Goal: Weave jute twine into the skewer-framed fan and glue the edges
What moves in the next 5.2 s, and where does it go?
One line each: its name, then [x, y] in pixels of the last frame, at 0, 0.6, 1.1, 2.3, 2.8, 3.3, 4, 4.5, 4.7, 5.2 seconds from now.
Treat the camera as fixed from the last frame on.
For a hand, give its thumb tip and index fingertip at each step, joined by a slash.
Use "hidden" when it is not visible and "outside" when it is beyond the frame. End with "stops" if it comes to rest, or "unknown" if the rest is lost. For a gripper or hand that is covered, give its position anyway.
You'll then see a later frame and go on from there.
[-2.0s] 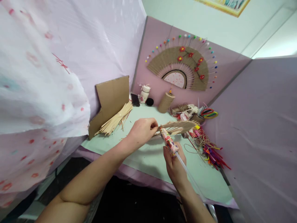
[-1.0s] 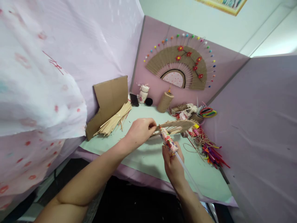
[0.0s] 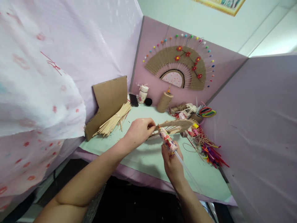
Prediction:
jute-woven skewer fan: [168, 128] [162, 125] stops
floral hot glue gun: [168, 141] [198, 148] [203, 162] hidden hidden hidden hidden hidden hidden hidden
left hand: [153, 127]/[156, 129] [151, 120]/[154, 122] [150, 115]/[151, 115] [150, 116]/[151, 116] [153, 116]/[152, 115] [152, 116]/[152, 117] [154, 116]/[152, 115] [151, 116]/[152, 117] [151, 116]/[153, 117] [153, 117]/[151, 114]
right hand: [164, 144]/[164, 148] [196, 153]/[195, 151] [200, 152]/[201, 144] [155, 113]/[154, 115] [155, 115]/[154, 114] [155, 114]/[154, 115] [155, 115]/[155, 114] [155, 114]/[154, 116] [155, 115]/[154, 117] [156, 116]/[154, 113]

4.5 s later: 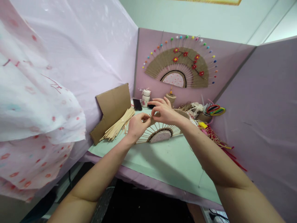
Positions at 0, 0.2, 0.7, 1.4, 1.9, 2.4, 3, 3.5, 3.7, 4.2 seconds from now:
jute-woven skewer fan: [159, 126] [159, 126] [159, 126] [160, 126] [160, 123] [163, 121] [166, 124] [162, 123] [162, 124] [159, 125]
floral hot glue gun: hidden hidden hidden hidden hidden [231, 169] [231, 169] [216, 155] [200, 143] [180, 121]
left hand: [150, 119]/[151, 119] [150, 119]/[151, 119] [152, 119]/[149, 117] [151, 120]/[149, 115] [150, 118]/[149, 116] [156, 113]/[155, 112] [158, 119]/[158, 114] [154, 117]/[156, 112] [154, 118]/[156, 114] [156, 118]/[158, 116]
right hand: [154, 117]/[153, 119] [153, 117]/[153, 119] [154, 118]/[152, 116] [155, 119]/[151, 113] [181, 120]/[182, 113] [192, 130]/[192, 123] [215, 179]/[218, 166] [208, 161]/[204, 157] [193, 148]/[190, 149] [168, 127]/[169, 131]

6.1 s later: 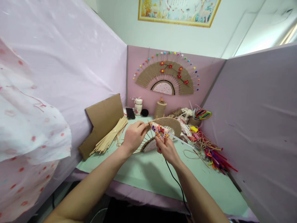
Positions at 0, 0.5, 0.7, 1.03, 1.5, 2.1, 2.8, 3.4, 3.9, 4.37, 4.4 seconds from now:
jute-woven skewer fan: [149, 134] [149, 134] [150, 133] [153, 131] [152, 132] [153, 133] [153, 133] [154, 132] [155, 131] stops
floral hot glue gun: [160, 131] [159, 132] [163, 130] [186, 151] [199, 170] [196, 168] stops
left hand: [148, 128]/[149, 127] [148, 128]/[149, 127] [146, 128]/[149, 125] [145, 126]/[145, 119] [148, 124]/[149, 125] [151, 124]/[148, 128] [148, 124]/[148, 127] [151, 124]/[149, 129] [149, 124]/[147, 121] [156, 123]/[154, 121] [156, 122]/[154, 121]
right hand: [154, 136]/[158, 142] [155, 136]/[157, 141] [159, 136]/[159, 136] [185, 154]/[184, 151] [206, 176]/[201, 165] [152, 123]/[150, 121] [153, 122]/[150, 124] [153, 122]/[151, 124] [164, 116]/[160, 107] [172, 121]/[170, 112] [172, 121]/[169, 112]

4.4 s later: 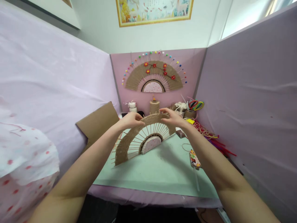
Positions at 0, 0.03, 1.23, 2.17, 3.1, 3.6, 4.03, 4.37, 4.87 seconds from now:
floral hot glue gun: [194, 160] [194, 160] [194, 160] [167, 125] [160, 123] stops
left hand: [145, 124]/[144, 123] [145, 123]/[144, 122] [148, 117]/[148, 117] [147, 117]/[149, 117] [147, 117]/[149, 118] [146, 117]/[148, 118] [146, 117]/[148, 118] [145, 117]/[147, 115] [145, 118]/[147, 114]
right hand: [162, 119]/[159, 111] [162, 119]/[159, 111] [201, 159]/[198, 151] [164, 130]/[165, 135] [157, 126]/[155, 133] [157, 126]/[157, 135] unknown

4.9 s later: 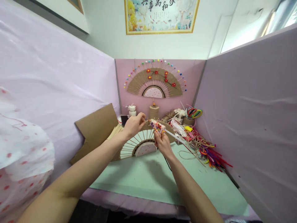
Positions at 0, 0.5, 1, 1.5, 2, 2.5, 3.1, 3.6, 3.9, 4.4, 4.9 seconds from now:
floral hot glue gun: [158, 128] [183, 155] [192, 179] stops
left hand: [144, 122]/[146, 118] [145, 122]/[145, 116] [145, 120]/[147, 114] [145, 121]/[146, 114] [145, 120]/[145, 113] [144, 124]/[144, 113] [144, 124]/[144, 110] [139, 127]/[140, 114] [138, 124]/[140, 114] [135, 121]/[134, 112] [131, 125]/[130, 118]
right hand: [154, 131]/[155, 139] [183, 158]/[182, 153] [197, 168]/[193, 156] [152, 120]/[150, 120] [151, 120]/[150, 121] [149, 121]/[148, 121] [151, 120]/[149, 121] [155, 121]/[154, 120] [155, 122]/[154, 121] [154, 123]/[154, 122] [155, 124]/[155, 123]

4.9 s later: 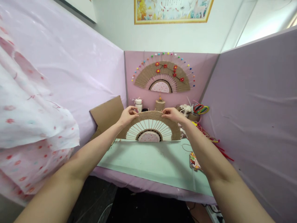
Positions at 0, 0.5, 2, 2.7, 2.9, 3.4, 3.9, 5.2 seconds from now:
jute-woven skewer fan: [149, 125] [150, 126] [151, 118] [156, 124] stops
left hand: [140, 116]/[138, 109] [137, 120]/[138, 109] [146, 131]/[146, 129] [150, 138]/[150, 135] stops
right hand: [162, 116]/[162, 116] [162, 116]/[162, 116] [168, 108]/[169, 104] [156, 111]/[152, 102] [156, 110]/[153, 101] [155, 112]/[152, 104] [155, 111]/[152, 104] [160, 108]/[160, 104]

